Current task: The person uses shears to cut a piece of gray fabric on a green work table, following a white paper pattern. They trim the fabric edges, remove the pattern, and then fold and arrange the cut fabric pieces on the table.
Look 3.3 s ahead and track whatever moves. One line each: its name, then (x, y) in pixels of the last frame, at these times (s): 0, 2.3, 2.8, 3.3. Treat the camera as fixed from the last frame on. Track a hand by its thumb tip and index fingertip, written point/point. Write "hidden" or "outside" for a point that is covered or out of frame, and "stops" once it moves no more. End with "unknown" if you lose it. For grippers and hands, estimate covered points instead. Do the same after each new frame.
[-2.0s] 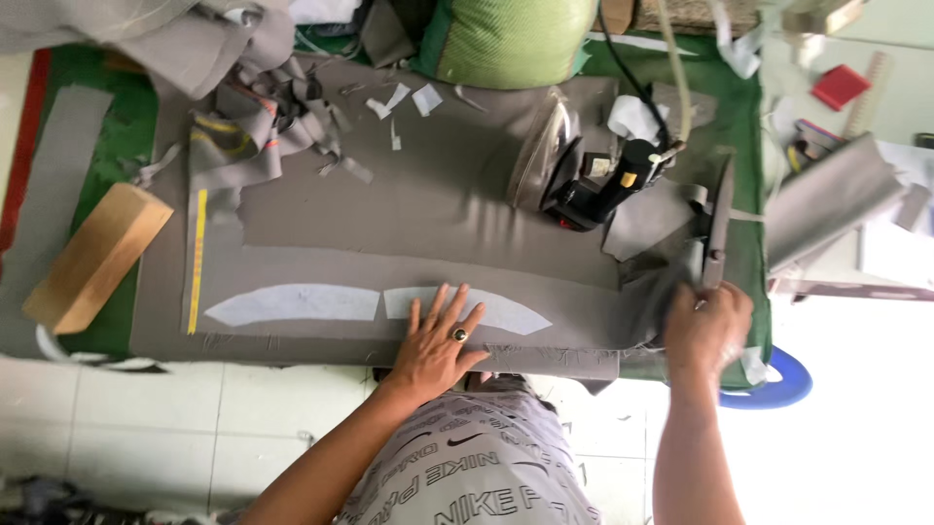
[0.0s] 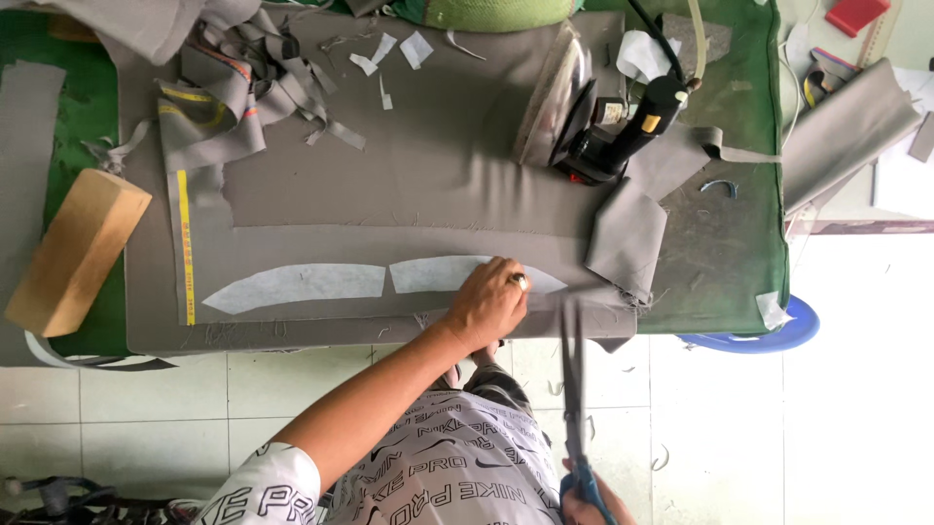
left hand: (522, 300)/(523, 298) (545, 305)/(465, 285) stops

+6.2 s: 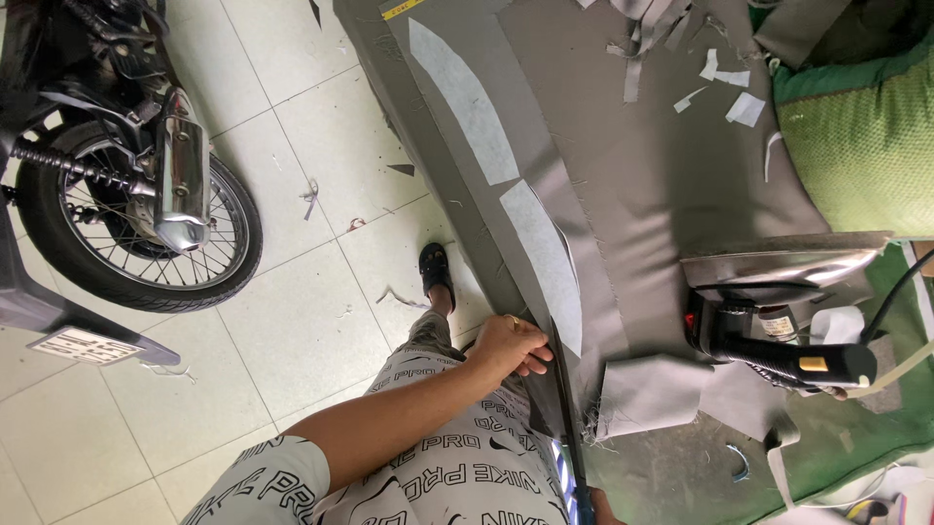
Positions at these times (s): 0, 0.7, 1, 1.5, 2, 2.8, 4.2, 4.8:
large shears with blue handles: (572, 437) (585, 405) (579, 371) (575, 340) (572, 314) (543, 290) (510, 188) (510, 156)
gray fabric strip with yellow selvage: (540, 169) (539, 173) (535, 172) (533, 171) (529, 170) (533, 163) (532, 150) (534, 138)
left hand: (546, 344)/(546, 348) (549, 345)/(546, 351) (548, 350)/(546, 353) (551, 351)/(546, 354) (533, 354)/(529, 358) (521, 357)/(517, 358) (483, 207)/(471, 214) (489, 194)/(477, 203)
right hand: (552, 515)/(564, 482) (587, 486)/(586, 447) (599, 453)/(585, 438) (590, 418)/(584, 408) (591, 391)/(582, 373) (559, 360)/(548, 350) (533, 257)/(524, 254) (530, 210)/(524, 205)

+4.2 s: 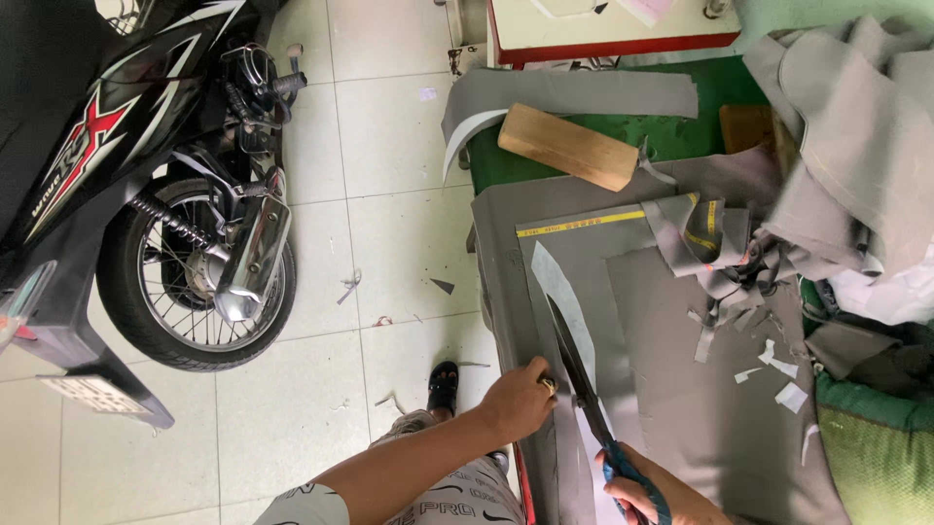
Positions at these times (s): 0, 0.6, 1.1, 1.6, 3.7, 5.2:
large shears with blue handles: (593, 411) (597, 380) (548, 395) (492, 346) hidden outside
curved white-faced collar piece: (598, 474) (598, 474) (598, 474) (598, 474) (598, 474) (607, 512)
gray fabric strip with yellow selvage: (616, 379) (619, 367) (607, 362) (631, 341) (604, 392) (604, 392)
left hand: (556, 408)/(541, 408) (562, 396)/(547, 398) (485, 214)/(501, 222) (543, 211)/(552, 197) (556, 399)/(586, 397) (574, 440)/(581, 435)
right hand: (606, 492)/(594, 480) (610, 442)/(599, 427) (529, 483)/(550, 475) (446, 385)/(457, 370) unknown

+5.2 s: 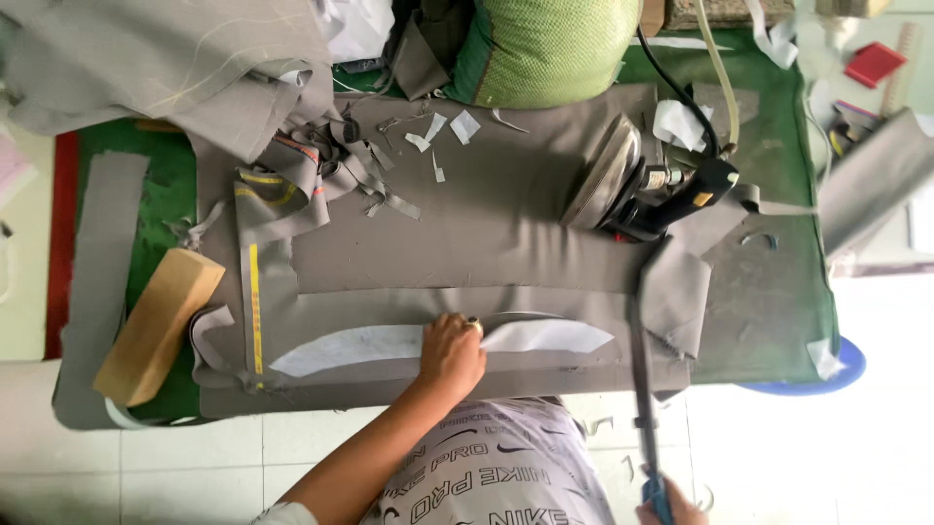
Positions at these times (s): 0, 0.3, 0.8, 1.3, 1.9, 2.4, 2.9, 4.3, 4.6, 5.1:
large shears with blue handles: (645, 430) (641, 398) (598, 389) (555, 407) (516, 379) (660, 393) hidden (560, 315) (550, 301) (524, 295)
curved white-faced collar piece: (547, 335) (506, 273) (454, 287) (457, 319) (462, 321) (454, 226) (424, 172) stops
left hand: (480, 356)/(477, 346) (477, 297)/(475, 262) (415, 329)/(401, 320) (456, 344)/(436, 359) (455, 352)/(446, 359) (426, 249)/(429, 234) (424, 365)/(389, 336) (438, 354)/(351, 357) stops
right hand: (653, 507)/(657, 466) (663, 481)/(657, 438) (618, 471)/(615, 437) (567, 498)/(567, 465) (503, 445)/(508, 433) (631, 435)/(645, 471) unknown

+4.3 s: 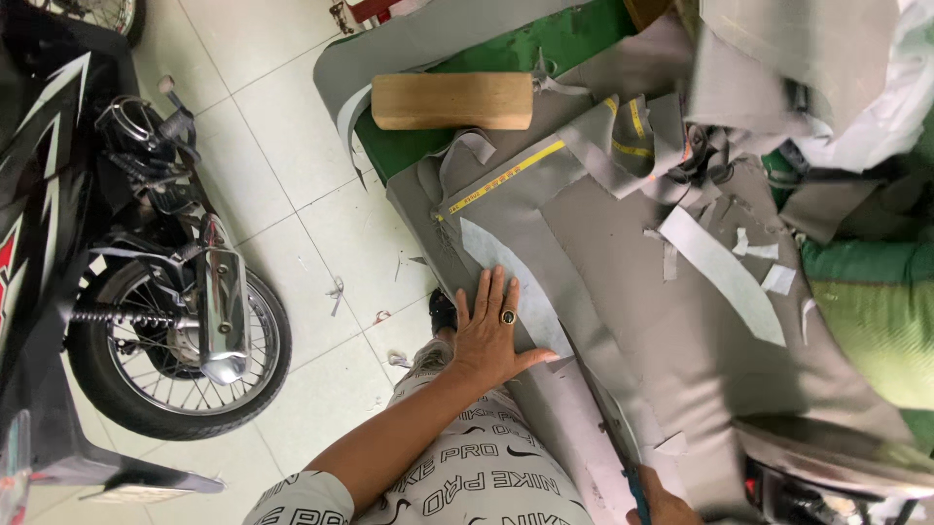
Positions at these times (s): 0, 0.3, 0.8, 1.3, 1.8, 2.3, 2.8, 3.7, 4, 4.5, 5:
large shears with blue handles: (616, 442) (617, 422) (611, 395) (604, 370) (598, 342) (595, 323) (581, 300) (635, 424) outside outside outside
curved white-faced collar piece: (522, 289) (522, 289) (522, 289) (522, 289) (522, 289) (522, 289) (522, 289) (522, 289) (540, 304) (545, 310) (603, 334)
left hand: (556, 364)/(513, 285) (558, 362)/(516, 285) (559, 362)/(518, 284) (558, 362)/(518, 284) (562, 363)/(516, 281) (559, 363)/(519, 283) (562, 365)/(522, 284) (553, 347)/(539, 286) (519, 312)/(537, 285) (530, 307)/(536, 294) (571, 327)/(573, 321)
right hand: (634, 521)/(636, 471) (638, 490)/(640, 464) (628, 457)/(626, 436) (623, 444)/(625, 400) (642, 412)/(631, 393) (642, 382)/(632, 366) (631, 351)/(614, 333) (701, 362)/(712, 376) outside outside outside

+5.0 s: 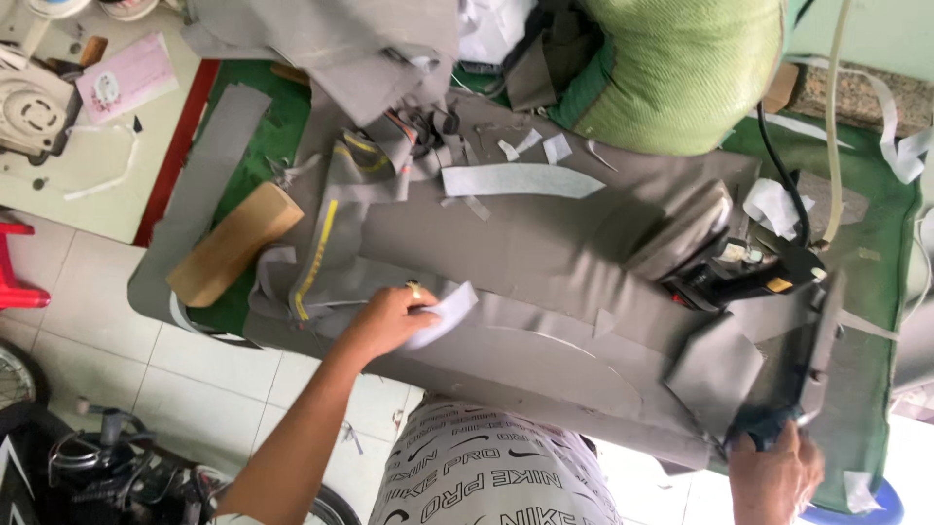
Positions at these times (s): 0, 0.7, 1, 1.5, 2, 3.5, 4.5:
curved white-faced collar piece: (438, 316) (536, 324) (547, 311) (543, 309) (670, 364) (545, 402) (471, 306)
gray fabric strip with yellow selvage: (489, 314) (489, 314) (489, 314) (489, 314) (470, 305) (246, 256) (246, 256)
left hand: (437, 326)/(441, 319) (459, 341)/(464, 331) (460, 300)/(458, 299) (454, 292)/(449, 293) (480, 323)/(488, 316) (485, 340)/(482, 321) (470, 267)/(445, 280)
right hand: (740, 439)/(790, 425) (614, 341)/(614, 342) (628, 347)/(635, 356) (619, 348)/(625, 356) (721, 408)/(730, 400) (553, 401)/(558, 394) (482, 398)/(496, 406)

